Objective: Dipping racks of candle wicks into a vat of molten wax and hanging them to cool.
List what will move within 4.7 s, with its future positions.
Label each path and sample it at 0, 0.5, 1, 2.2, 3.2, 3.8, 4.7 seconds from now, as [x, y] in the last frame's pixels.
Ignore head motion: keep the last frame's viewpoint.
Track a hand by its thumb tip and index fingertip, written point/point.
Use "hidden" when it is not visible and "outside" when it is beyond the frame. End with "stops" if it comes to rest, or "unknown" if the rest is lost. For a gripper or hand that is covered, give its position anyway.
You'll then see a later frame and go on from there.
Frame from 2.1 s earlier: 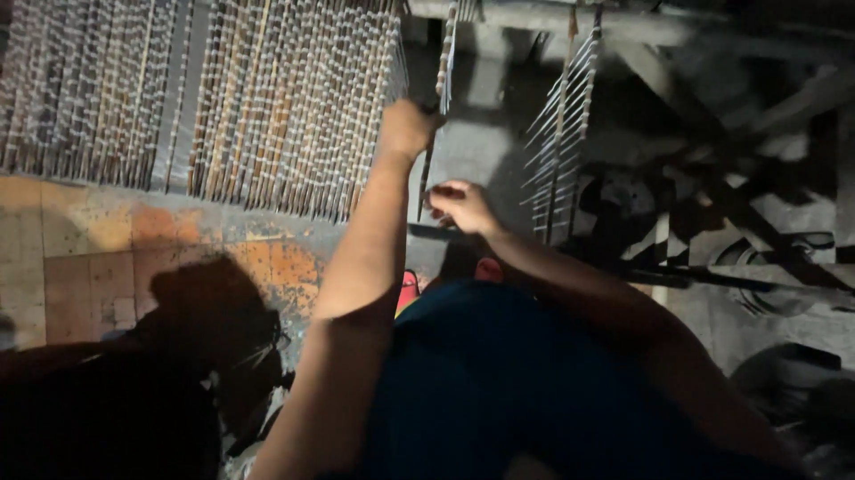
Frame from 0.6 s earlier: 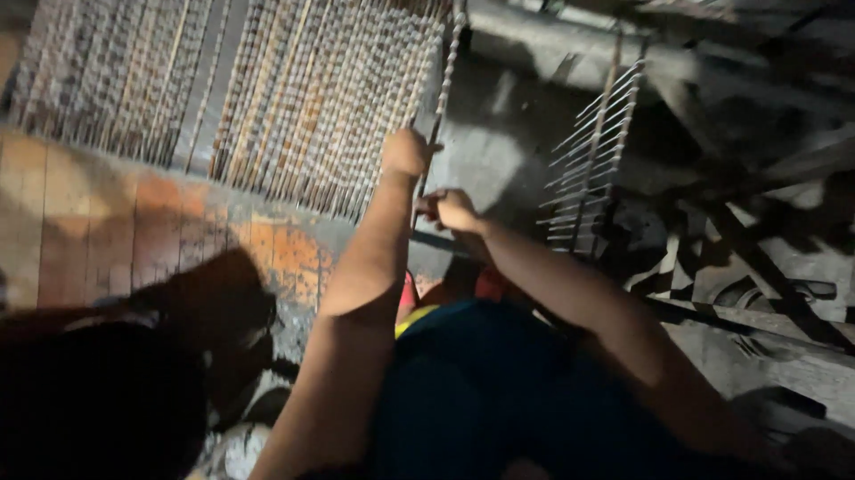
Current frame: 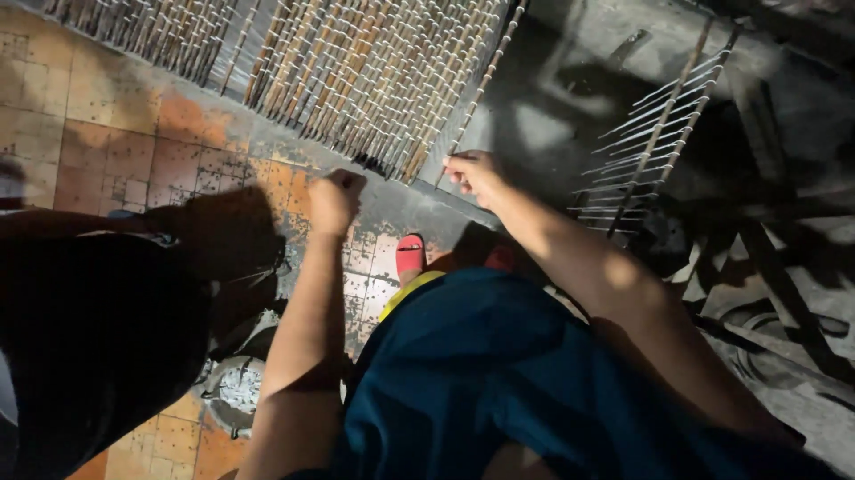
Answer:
wooden rod with hanging wicks: [486, 80] [484, 77] [488, 65] [491, 60] [482, 69] stops
wooden rod with hanging wicks: hidden [461, 70] [465, 51] [328, 29] [153, 42] [111, 74] outside
left hand: [362, 177]/[359, 179] [428, 170]/[413, 158] [413, 157]/[404, 158] [275, 195]/[268, 184] [165, 225]/[151, 215] [135, 234]/[118, 228] [51, 350]/[36, 343]
right hand: [440, 159]/[445, 161] [441, 162]/[446, 163] [436, 167]/[440, 159] [432, 163]/[438, 157] [430, 165]/[438, 160] [432, 166]/[439, 164] [430, 165]/[463, 140]

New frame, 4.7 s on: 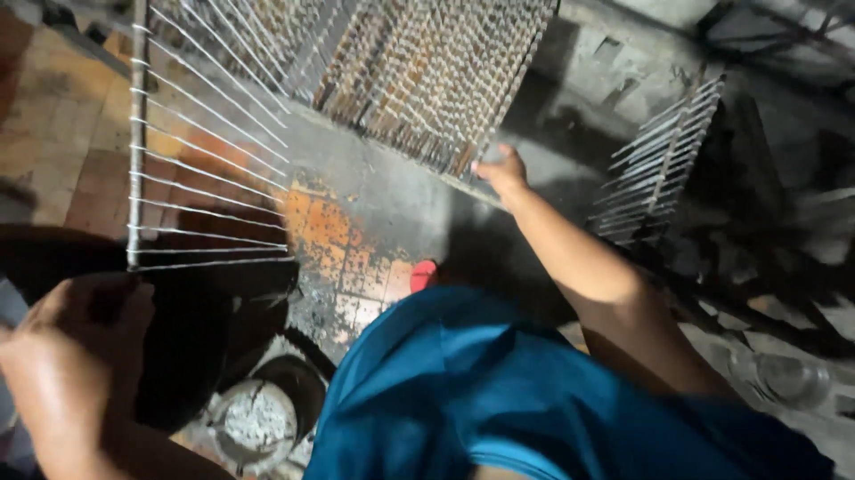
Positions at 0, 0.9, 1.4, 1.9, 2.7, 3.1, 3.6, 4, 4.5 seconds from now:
wooden rod with hanging wicks: [139, 93] [59, 195] outside outside [37, 346] [70, 341] [85, 338] [99, 334] [32, 339]
left hand: [138, 288]/[123, 280] [91, 417]/[76, 411] outside outside [21, 454]/[37, 444] [67, 432]/[78, 427] [92, 431]/[104, 424] [111, 424]/[121, 418] [5, 449]/[27, 452]
right hand: [470, 162]/[498, 143] [491, 171]/[517, 144] [413, 218]/[413, 193] [238, 246]/[227, 224] outside [32, 327]/[17, 334] [39, 329]/[31, 333] [40, 328]/[23, 337] [1, 329]/outside

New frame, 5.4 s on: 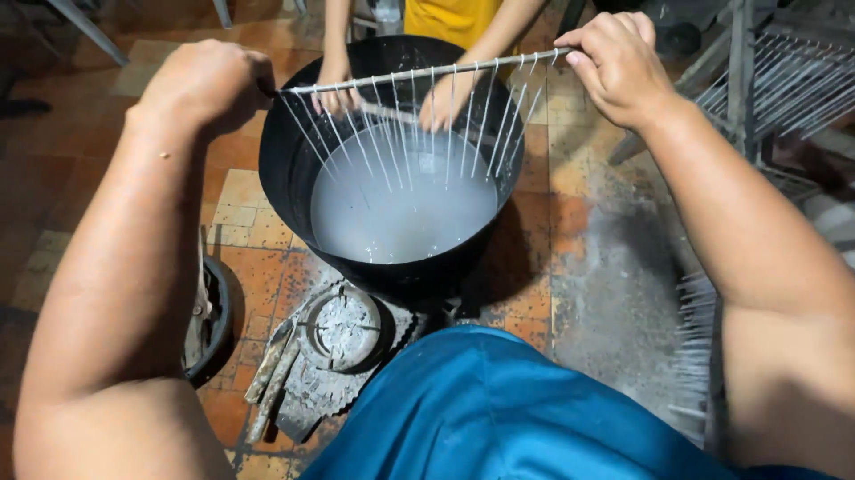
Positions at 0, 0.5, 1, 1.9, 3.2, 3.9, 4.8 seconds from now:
wooden rod with hanging wicks: [421, 72] [438, 48] [400, 37] [372, 24] [409, 202] [407, 210] [385, 153]
left hand: [263, 103]/[271, 98] [229, 63]/[249, 41] [514, 10]/outside [334, 35]/[325, 14] [393, 205]/[391, 205] [394, 214]/[391, 214] [362, 146]/[359, 150]
right hand: [570, 55]/[559, 43] [591, 16]/[579, 0] outside outside [471, 208]/[467, 186] [476, 203]/[465, 188] [481, 141]/[480, 139]

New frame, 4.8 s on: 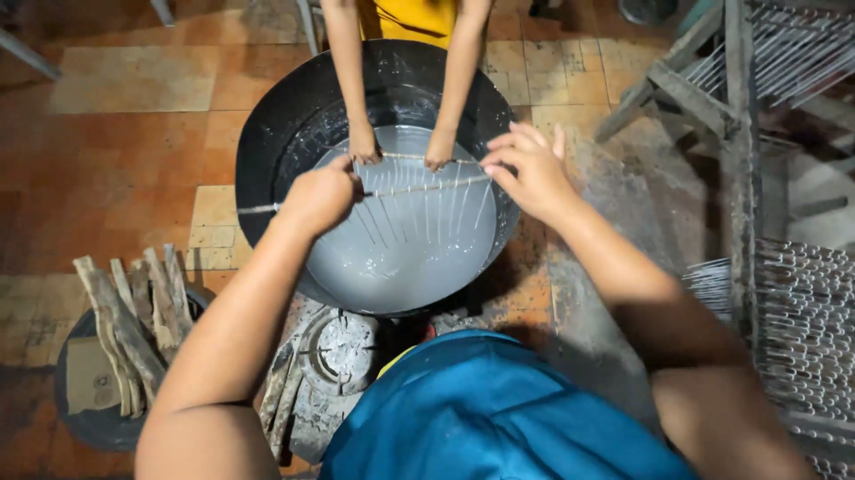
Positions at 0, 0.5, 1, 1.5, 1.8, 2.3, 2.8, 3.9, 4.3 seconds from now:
wooden rod with hanging wicks: [381, 193] [351, 169] [353, 147] [369, 115] [375, 120] [377, 126] [386, 196] [399, 219] [400, 222]
left hand: [353, 187]/[350, 189] [338, 171]/[329, 168] [297, 143]/[287, 106] [164, 142]/[158, 131] [223, 159]/[214, 149] [247, 158]/[230, 136] [350, 208]/[351, 203] [376, 230]/[375, 227] [376, 234]/[375, 232]
right hand: [488, 171]/[486, 168] [485, 157]/[484, 148] [505, 124]/[505, 118] [524, 96]/[524, 88] [528, 95]/[526, 87] [517, 106]/[518, 99] [484, 181]/[485, 177] [468, 236]/[466, 213] [469, 236]/[465, 214]

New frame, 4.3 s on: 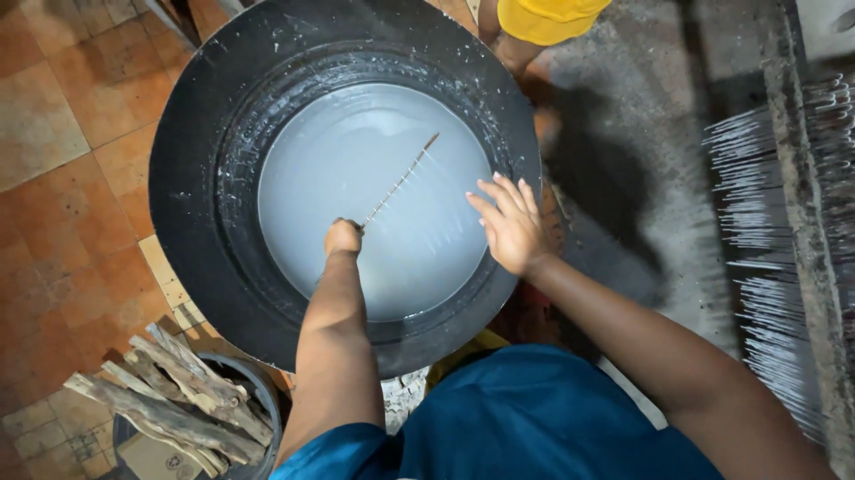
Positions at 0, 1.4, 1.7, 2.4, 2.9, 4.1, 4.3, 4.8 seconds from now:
wooden rod with hanging wicks: [381, 204] [335, 205] [343, 234] [342, 231] [341, 231] [381, 203] [384, 207] [382, 198]
left hand: [363, 229]/[359, 227] [285, 274]/[241, 223] [515, 139]/[484, 118] [481, 152]/[465, 132] [451, 153]/[442, 137] [323, 242]/[315, 228] [349, 236]/[344, 229] [368, 222]/[361, 219]
right hand: [481, 220]/[467, 197] [535, 84]/[528, 91] [554, 95]/[545, 95] [570, 99]/[556, 102] [569, 98]/[560, 98] [538, 121]/[522, 109] [534, 163]/[520, 133] [497, 201]/[481, 193]

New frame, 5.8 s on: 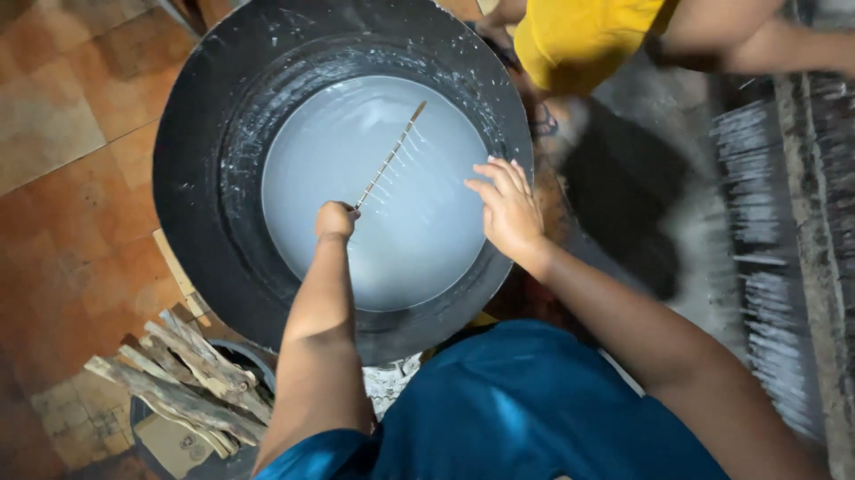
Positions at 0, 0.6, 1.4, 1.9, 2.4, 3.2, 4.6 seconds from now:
wooden rod with hanging wicks: [371, 187] [319, 173] [322, 188] [387, 209] [395, 185] [394, 187] [380, 198]
left hand: [359, 213]/[353, 210] [276, 209]/[276, 207] [289, 243]/[280, 232] [360, 231]/[361, 230] [378, 208]/[375, 206] [379, 213]/[374, 211] [320, 274]/[310, 250]
right hand: [487, 195]/[467, 185] [473, 193]/[460, 189] [474, 200]/[481, 212] [475, 196]/[493, 218] [483, 199]/[505, 219] [482, 194]/[504, 214] [449, 152]/[464, 145]

